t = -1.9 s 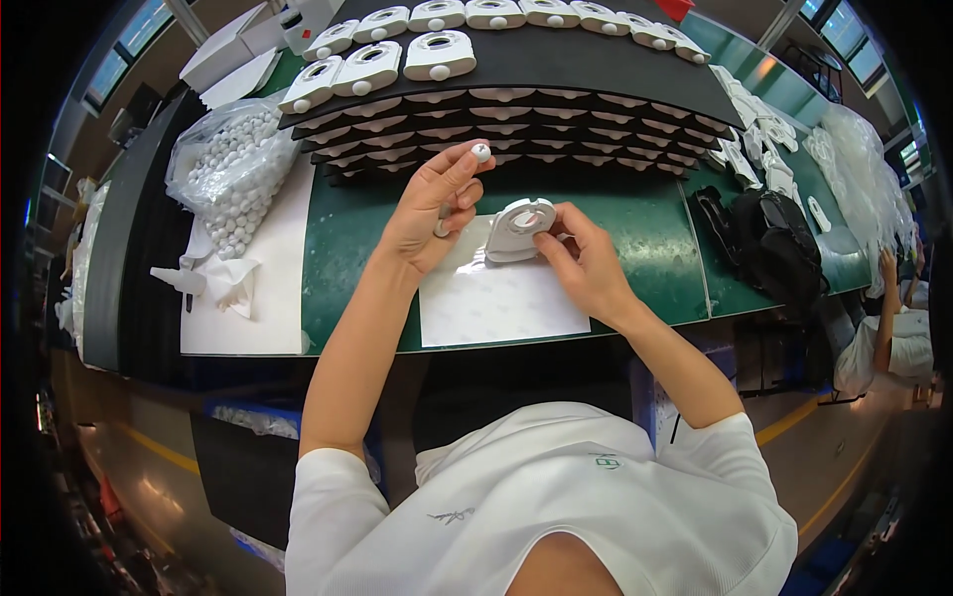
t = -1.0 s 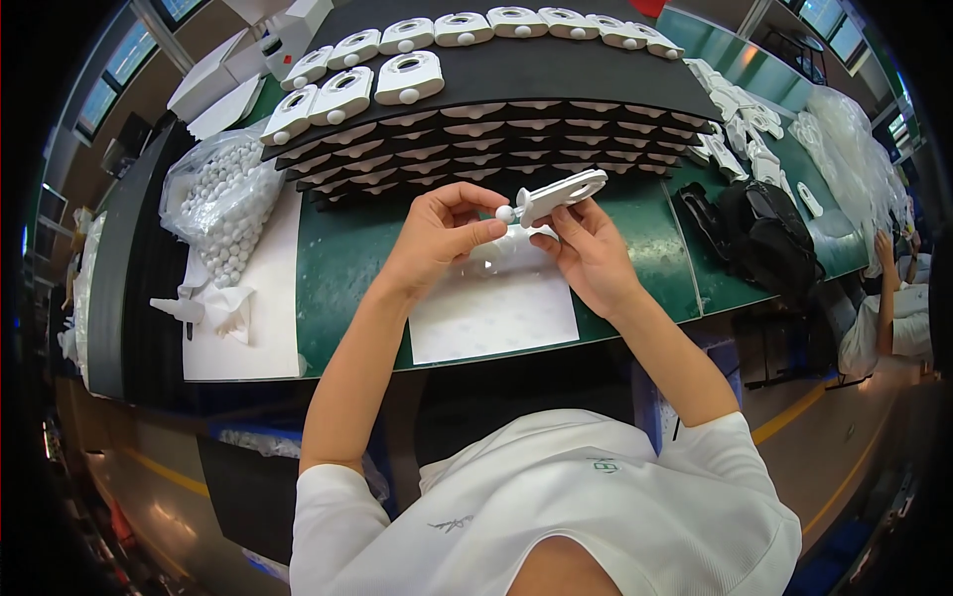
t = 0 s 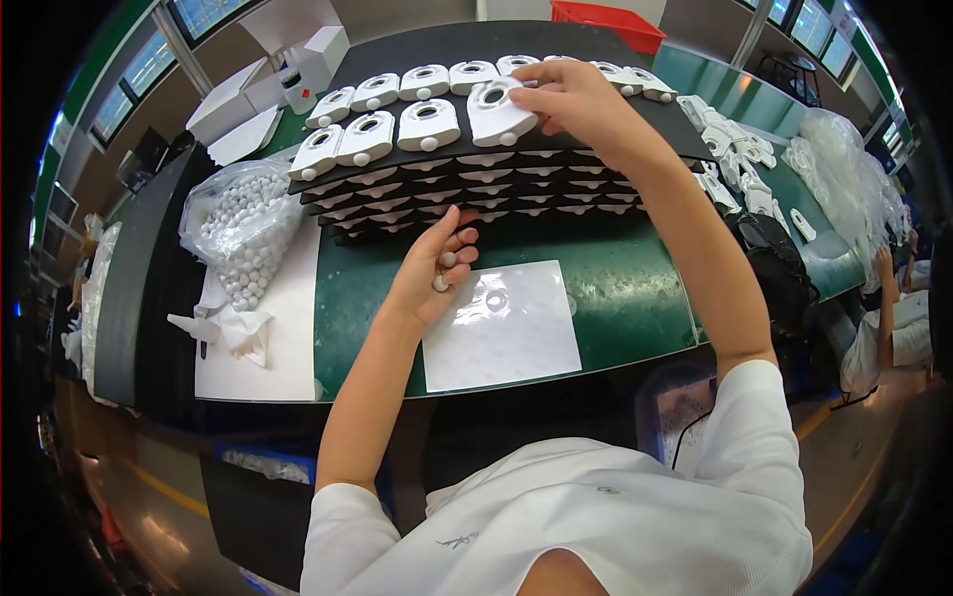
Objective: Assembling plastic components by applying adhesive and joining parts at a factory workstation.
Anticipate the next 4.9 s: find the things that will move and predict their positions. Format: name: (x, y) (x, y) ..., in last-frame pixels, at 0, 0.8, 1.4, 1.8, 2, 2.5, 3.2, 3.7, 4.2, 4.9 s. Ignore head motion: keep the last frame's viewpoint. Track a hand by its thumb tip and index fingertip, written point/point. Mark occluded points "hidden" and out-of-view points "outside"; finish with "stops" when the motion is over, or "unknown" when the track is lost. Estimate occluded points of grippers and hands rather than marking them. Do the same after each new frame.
white plastic housing: hidden hidden (726, 174) (673, 195) (532, 269) (508, 282) (561, 236) (562, 235) (536, 238) (549, 110)
small white ball cap: (448, 259) (463, 241) (476, 223) (467, 222) (474, 217) (467, 212) (492, 235) (507, 247) (501, 272) (561, 133)
small white ball cap: (441, 283) (445, 289) (442, 288) (442, 284) (441, 282) (440, 283) hidden hidden hidden (421, 272)
left hand: (453, 214)/(470, 219) (450, 213)/(475, 237) (471, 227)/(478, 217) (463, 221)/(474, 220) (470, 223)/(475, 210) (463, 217)/(472, 205) (492, 242)/(493, 221) (507, 260)/(507, 239) (516, 289)/(507, 262) (410, 211)/(430, 216)
right hand: (514, 90)/(518, 78) (716, 163)/(727, 161) (721, 192)/(736, 175) (695, 210)/(687, 192) (557, 278)/(549, 267) (525, 286)/(521, 278) (560, 247)/(546, 235) (566, 243)/(550, 232) (551, 251)/(539, 239) (560, 88)/(562, 81)

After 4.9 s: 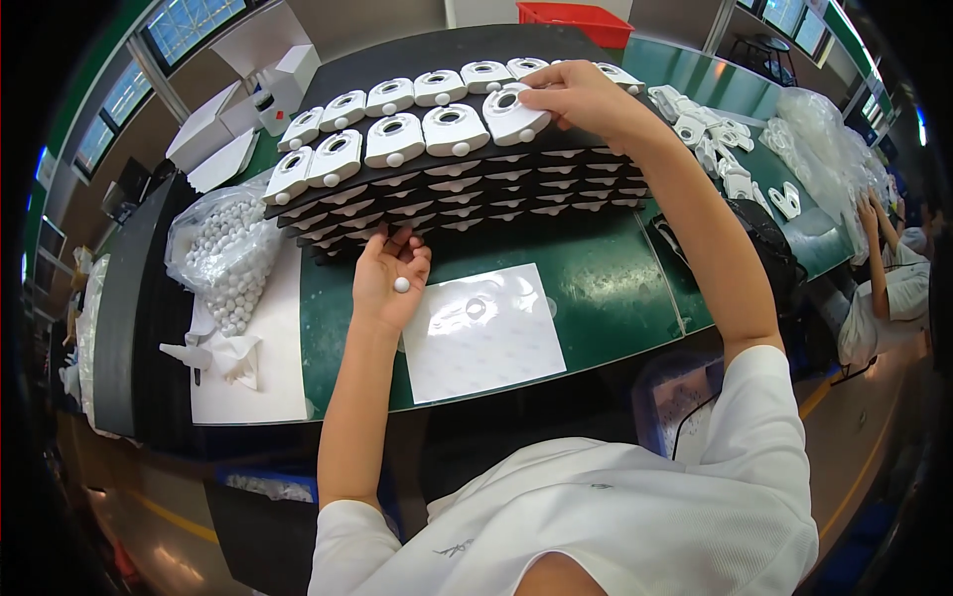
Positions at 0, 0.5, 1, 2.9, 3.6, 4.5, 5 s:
white plastic housing: hidden hidden hidden (489, 287) (536, 239) (515, 245) (590, 100)
small white ball cap: (402, 285) (426, 250) (431, 237) (445, 225) (475, 246) (484, 280) (606, 131)
left hand: (386, 225)/(407, 229) (417, 243)/(425, 227) (420, 227)/(439, 232) (436, 231)/(441, 219) (472, 255)/(473, 237) (494, 294)/(481, 271) (471, 254)/(477, 233)
right hand: (524, 90)/(527, 82) (674, 88)/(673, 79) (658, 162)/(673, 153) (505, 295)/(503, 285) (534, 251)/(521, 238) (525, 263)/(514, 250) (607, 88)/(603, 75)

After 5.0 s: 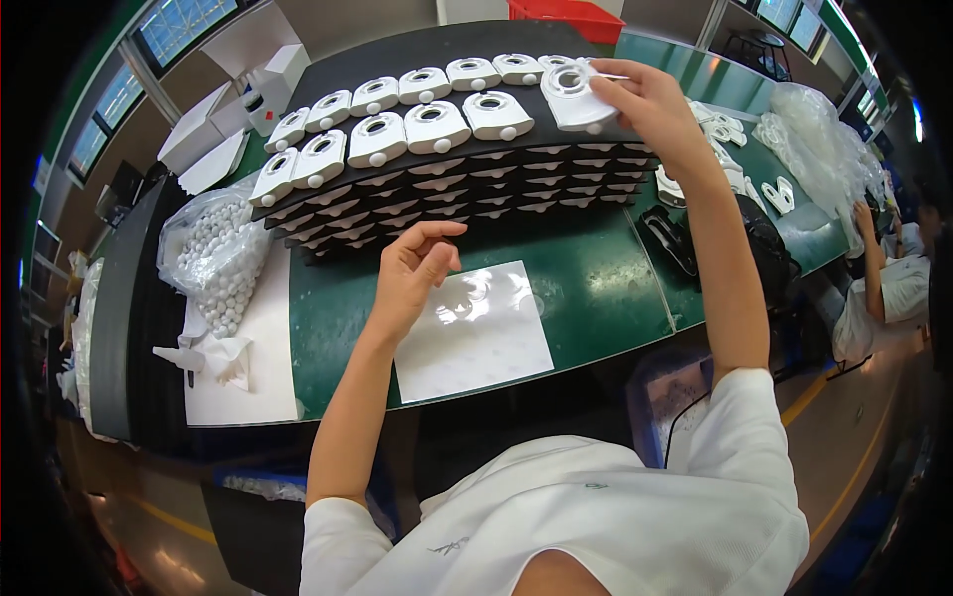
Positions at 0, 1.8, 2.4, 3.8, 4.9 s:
white plastic housing: (576, 95) (546, 110) stops
white plastic housing: hidden hidden hidden (596, 226) (471, 297)
small white ball cap: (593, 127) (564, 125) stops
left hand: (457, 253)/(463, 232) (249, 235)/(231, 220) (225, 231)/(216, 216) (425, 209)/(444, 203) (429, 220)/(441, 206)
right hand: (593, 83)/(590, 70) outside/(786, 501) (671, 321)/(654, 324) (612, 245)/(603, 231) (490, 295)/(484, 284)

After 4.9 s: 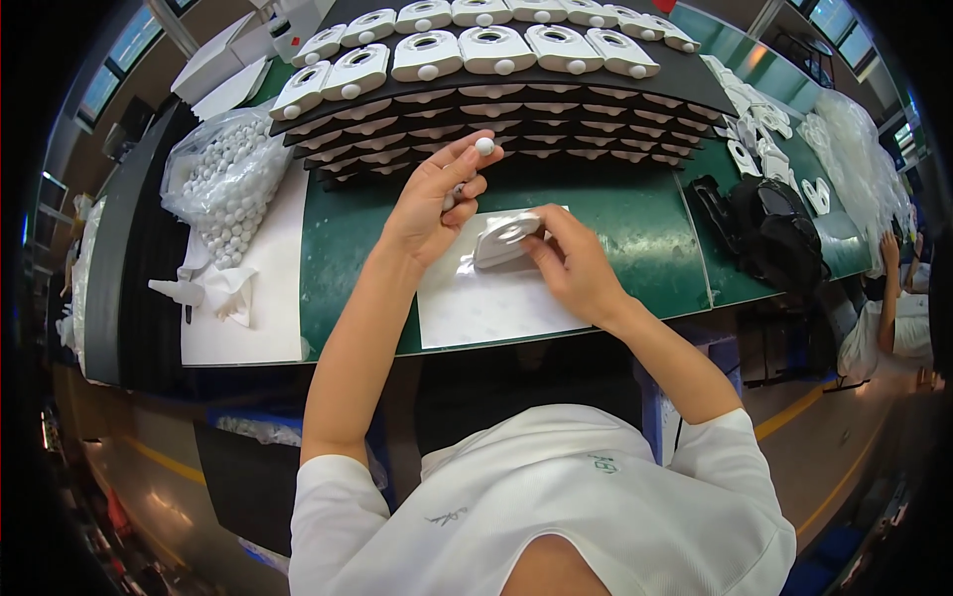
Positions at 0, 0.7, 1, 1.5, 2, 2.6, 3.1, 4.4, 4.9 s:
white plastic housing: (506, 240) (587, 184) (576, 190) (658, 62) (674, 66) stops
white plastic housing: hidden hidden hidden hidden hidden (746, 138) (589, 192) (583, 180) (586, 179)
small white ball cap: (484, 146) (527, 194) (525, 204) (610, 142) (692, 88) stops
small white ball cap: hidden hidden hidden hidden hidden (470, 159) (483, 146) (506, 170) (526, 186)
handful of white ball caps: (453, 195) (480, 194) (480, 197) (478, 205) (460, 192) (454, 194) (455, 197) hidden hidden
left hand: (475, 148)/(488, 136) (523, 196)/(521, 189) (523, 209)/(514, 202) (497, 166)/(505, 188) (457, 163)/(479, 163) (459, 139)/(480, 157) (481, 149)/(479, 144) (502, 173)/(505, 169) (522, 190)/(527, 181)
right hand: (532, 239)/(526, 227) (589, 190)/(574, 176) (582, 194)/(572, 180) (695, 74)/(693, 47) (699, 56)/(703, 60) (747, 150)/(761, 148) (610, 215)/(604, 196) (585, 191)/(570, 174) (588, 191)/(573, 175)

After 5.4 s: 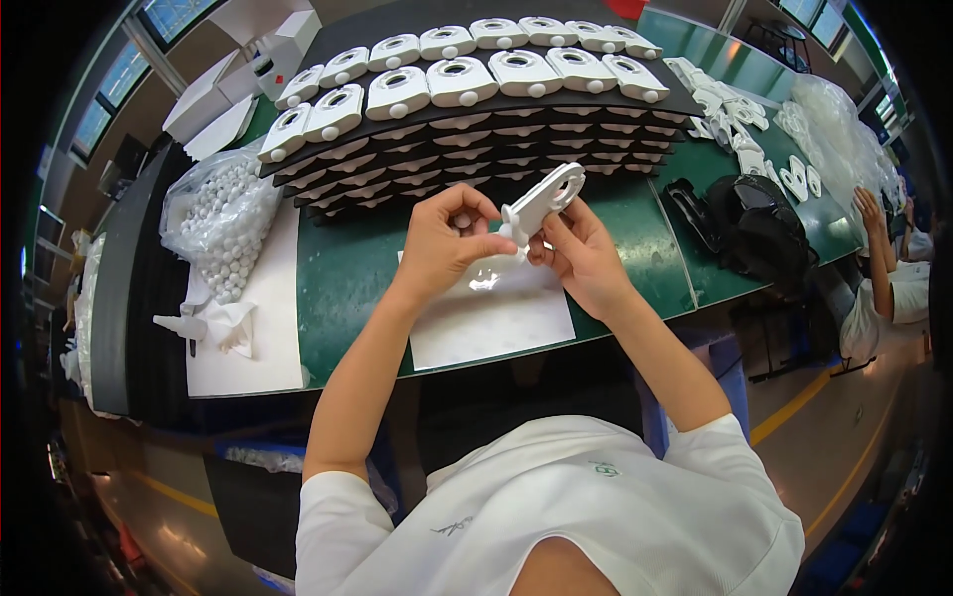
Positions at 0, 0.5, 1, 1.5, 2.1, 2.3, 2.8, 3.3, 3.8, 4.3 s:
white plastic housing: (462, 80) (462, 80) (462, 80) (462, 80) (462, 80) (456, 75) (451, 44) (448, 22) stops
white plastic housing: (524, 73) (524, 73) (524, 73) (524, 73) (524, 73) (514, 70) (500, 40) (494, 15) stops
white plastic housing: (581, 69) (581, 69) (581, 69) (581, 69) (581, 69) (571, 56) (543, 26) (530, 5) (529, 3) (530, 11)
white plastic housing: (634, 77) (634, 77) (634, 77) (634, 77) (634, 77) (611, 60) (578, 25) (566, 6) (569, 10) (573, 14)
white plastic housing: (542, 206) (633, 91) (658, 87) (611, 20) stops
white plastic housing: (335, 113) (335, 113) (335, 113) (335, 113) (335, 113) (340, 96) (352, 63) (361, 40) (358, 41) (353, 41)
white plastic housing: (398, 92) (398, 92) (398, 92) (398, 92) (398, 92) (399, 75) (403, 44) (406, 23) (411, 16) (399, 28)
white plastic housing: (301, 86) (301, 86) (301, 86) (301, 86) (301, 86) hidden hidden hidden (335, 26) (327, 34)
white plastic housing: (344, 67) (344, 67) (344, 67) (344, 67) (344, 67) hidden hidden hidden hidden (362, 19)
white plastic housing: (393, 52) (393, 52) (393, 52) (393, 52) (393, 52) (396, 42) (403, 18) (404, 3) (407, 1) (398, 9)
white plastic housing: (447, 42) (447, 42) (447, 42) (447, 42) (447, 42) (446, 36) (445, 16) (444, 1) stops
white plastic housing: (497, 33) (497, 33) (497, 33) (497, 33) (497, 33) (495, 30) (488, 12) outside stops
white plastic housing: (546, 31) (546, 31) (546, 31) (546, 31) (546, 31) (541, 23) (523, 4) outside stops
white plastic housing: (594, 36) (594, 36) (594, 36) (594, 36) (594, 36) (581, 16) outside outside stops
white plastic housing: (633, 42) (633, 42) (633, 42) (633, 42) (633, 42) (623, 25) (598, 6) (593, 1) outside (586, 0)
small white ball cap: (468, 98) (468, 98) (468, 98) (468, 98) (468, 98) (461, 92) (453, 56) (450, 30) stops
small white ball cap: (536, 89) (536, 89) (536, 89) (536, 89) (536, 89) (526, 88) (508, 53) (500, 25) stops
small white ball cap: (505, 232) (608, 154) (680, 104) hidden hidden hidden hidden hidden hidden (621, 27)
left hand: (515, 247)/(495, 218) (267, 156)/(275, 134) (209, 208)/(212, 204) (211, 115)/(207, 100) (388, 137)/(370, 59) unknown
right hand: (550, 218)/(537, 202) (679, 97)/(675, 58) (677, 73)/(671, 76) (650, 70)/(646, 11) (592, 105)/(574, 36) (587, 95)/(571, 30) (559, 46)/(547, 4) (538, 13)/outside (522, 14)/outside (652, 61)/(667, 68)

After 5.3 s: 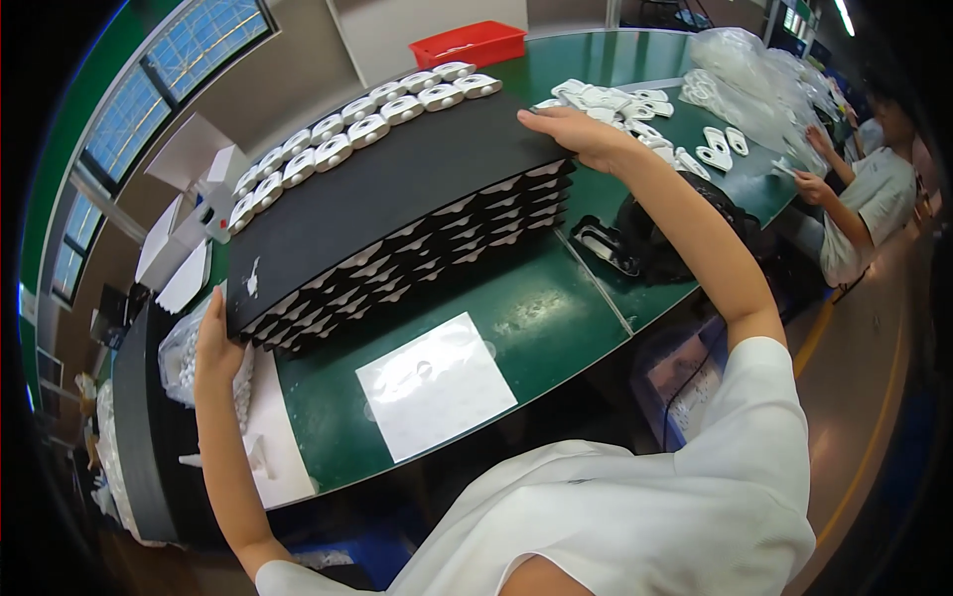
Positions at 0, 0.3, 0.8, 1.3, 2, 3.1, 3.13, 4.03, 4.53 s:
white plastic housing: hidden hidden (640, 154) (615, 143) (632, 138) (496, 295) (494, 296) (451, 317) (431, 349)
handful of white ball caps: hidden hidden hidden hidden (184, 350) (235, 351) (236, 352) (320, 352) (376, 330)
left hand: (215, 289)/(240, 285) (170, 305)/(187, 291) (206, 337)/(187, 341) (225, 327)/(213, 324) (175, 347)/(184, 339) (216, 336)/(231, 325) (217, 336)/(231, 325) (305, 328)/(326, 309) (371, 308)/(383, 297)
right hand: (528, 113)/(537, 122) (658, 128)/(670, 112) (645, 169)/(648, 144) (622, 148)/(625, 140) (647, 137)/(648, 130) (518, 291)/(510, 282) (516, 292)/(509, 284) (472, 320)/(464, 312) (450, 348)/(445, 340)

